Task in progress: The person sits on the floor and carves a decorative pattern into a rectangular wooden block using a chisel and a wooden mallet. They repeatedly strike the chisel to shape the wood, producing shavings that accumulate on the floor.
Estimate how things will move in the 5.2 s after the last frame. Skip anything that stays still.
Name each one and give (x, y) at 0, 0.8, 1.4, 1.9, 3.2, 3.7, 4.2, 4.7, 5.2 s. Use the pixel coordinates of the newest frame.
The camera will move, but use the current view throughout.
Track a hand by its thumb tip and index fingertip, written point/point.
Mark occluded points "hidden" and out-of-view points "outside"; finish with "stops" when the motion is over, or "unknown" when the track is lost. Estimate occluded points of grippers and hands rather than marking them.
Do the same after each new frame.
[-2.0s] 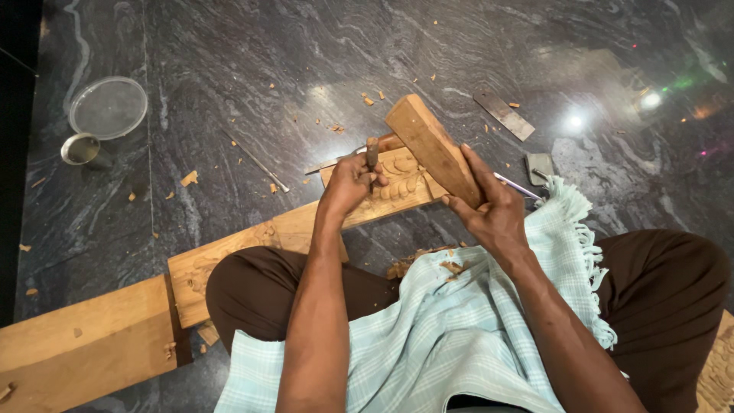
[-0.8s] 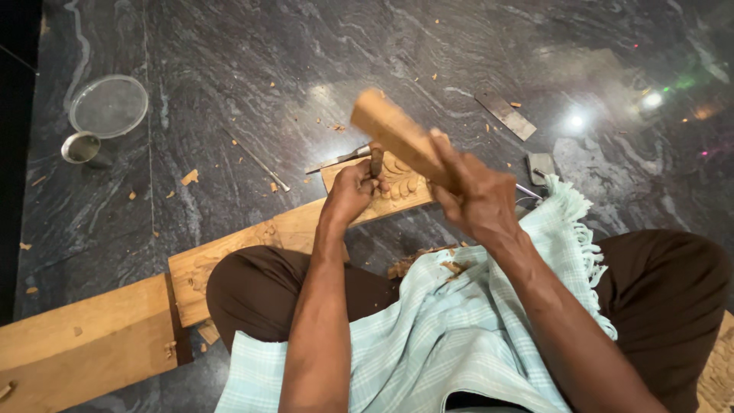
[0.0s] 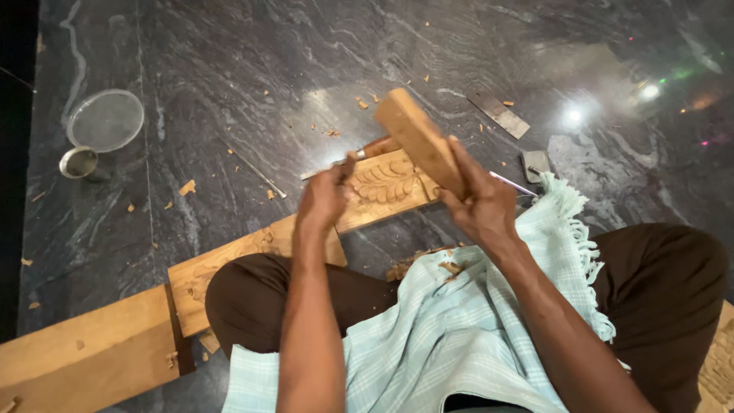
wooden block mallet: (422, 143) (434, 156) (443, 159) (441, 150) (483, 191) (485, 193) (485, 194) (482, 188) (431, 147)
small dark carving chisel: (346, 170) (344, 162) (352, 168) (346, 176) (397, 173) (405, 177) (402, 176) (397, 175) (402, 181)
wooden block with carved leaf pattern: (385, 185) (385, 185) (388, 191) (396, 197) (414, 204) stops
left hand: (343, 188)/(347, 173) (359, 168)/(360, 164) (343, 175)/(345, 175) (338, 184)/(338, 187) (399, 203)/(400, 200) (406, 203)/(410, 201) (405, 202)/(408, 198) (402, 199)/(406, 197) (406, 204)/(409, 204)
right hand: (439, 194)/(452, 138) (445, 205)/(464, 153) (439, 194)/(452, 194) (441, 193)/(464, 172) (476, 239)/(492, 236) (480, 241)/(496, 237) (479, 240)/(496, 237) (478, 238)/(495, 232) (469, 180)/(459, 139)

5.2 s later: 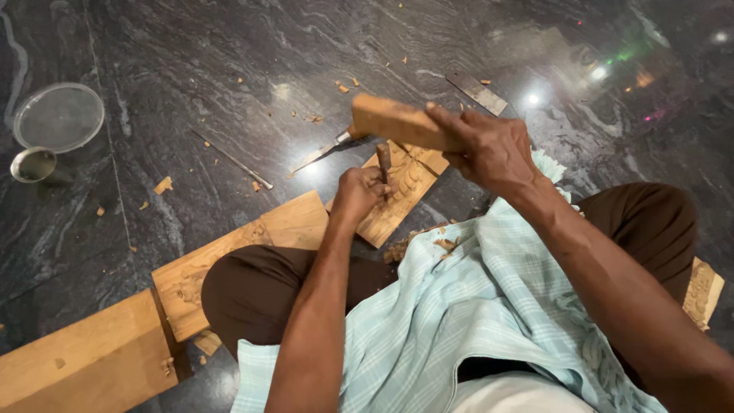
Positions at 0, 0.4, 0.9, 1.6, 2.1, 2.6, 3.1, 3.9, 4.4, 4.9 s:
wooden block mallet: (413, 125) (444, 101) (461, 110) (404, 119) (412, 124) (400, 146) (425, 130) (436, 154) (419, 167) (420, 147)
small dark carving chisel: (384, 164) (373, 163) (371, 162) (379, 167) (386, 168) (382, 176) (368, 166) (381, 172) (389, 183) (389, 178)
right hand: (451, 156)/(439, 115) (447, 157)/(472, 104) (457, 174)/(476, 148) (436, 155)/(432, 103) (444, 165)/(441, 108) (447, 177)/(422, 128) (453, 182)/(462, 119) (456, 205)/(471, 146) (452, 210)/(450, 159) (448, 197)/(457, 145)

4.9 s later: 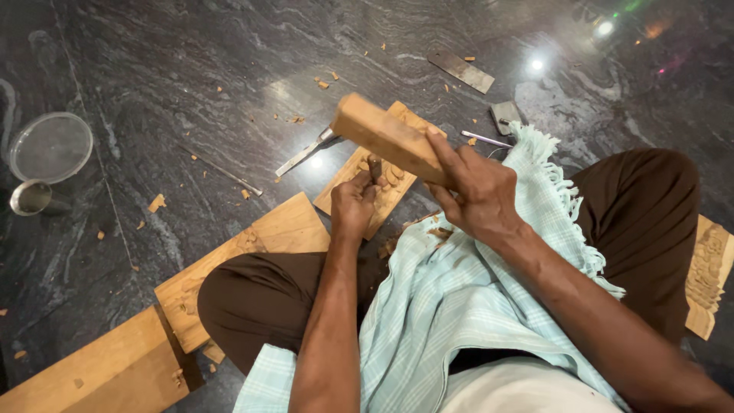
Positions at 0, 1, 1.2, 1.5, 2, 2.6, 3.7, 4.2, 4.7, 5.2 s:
wooden block mallet: (395, 140) (445, 148) (442, 151) (434, 154) (431, 155) (399, 146) (430, 145) (421, 142) (390, 155) (424, 140)
small dark carving chisel: (375, 171) (339, 170) (342, 172) (342, 173) (346, 175) (361, 179) (337, 167) (354, 175) (360, 183) (338, 172)
left hand: (374, 186)/(379, 179) (356, 184)/(357, 179) (362, 185)/(358, 182) (360, 184)/(357, 179) (363, 185)/(360, 177) (368, 186)/(365, 173) (354, 186)/(355, 180) (359, 191)/(364, 178) (360, 193)/(364, 179) (351, 190)/(354, 182)
right hand: (431, 188)/(431, 134) (454, 200)/(475, 143) (453, 202)/(470, 147) (449, 204)/(464, 149) (444, 204)/(461, 148) (430, 188)/(432, 140) (441, 199)/(458, 140) (435, 197)/(454, 135) (429, 198)/(418, 154) (440, 196)/(459, 134)

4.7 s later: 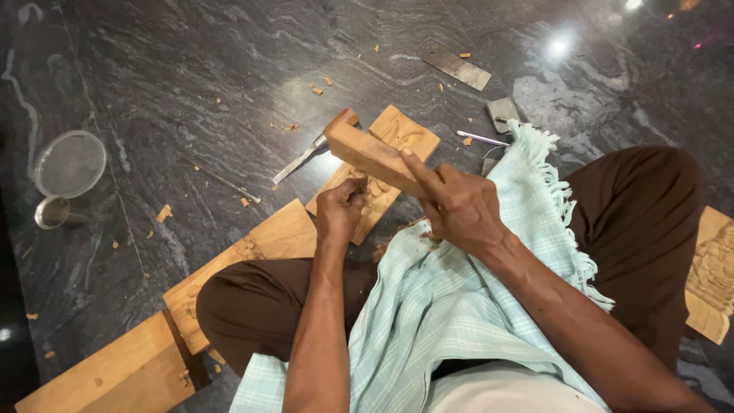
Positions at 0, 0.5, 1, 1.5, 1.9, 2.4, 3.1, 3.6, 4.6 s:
wooden block mallet: (381, 158) (416, 140) (403, 139) (395, 150) (411, 144) (399, 148) (367, 161) (407, 147) (365, 149)
small dark carving chisel: (359, 184) (338, 173) (347, 177) (332, 176) (332, 174) (345, 177) (350, 187) (319, 175) (345, 183)
left hand: (360, 194)/(364, 180) (351, 191)/(354, 183) (352, 193)/(360, 182) (342, 189)/(347, 184) (343, 193)/(347, 183) (354, 193)/(359, 185) (354, 193)/(360, 180) (335, 180)/(337, 176) (352, 189)/(352, 179)
right hand: (424, 199)/(407, 156) (436, 197)/(451, 133) (422, 196)/(441, 133) (428, 198)/(427, 143) (434, 197)/(445, 135) (424, 200)/(433, 139) (412, 199)/(397, 153) (433, 198)/(439, 137) (403, 197)/(402, 144)

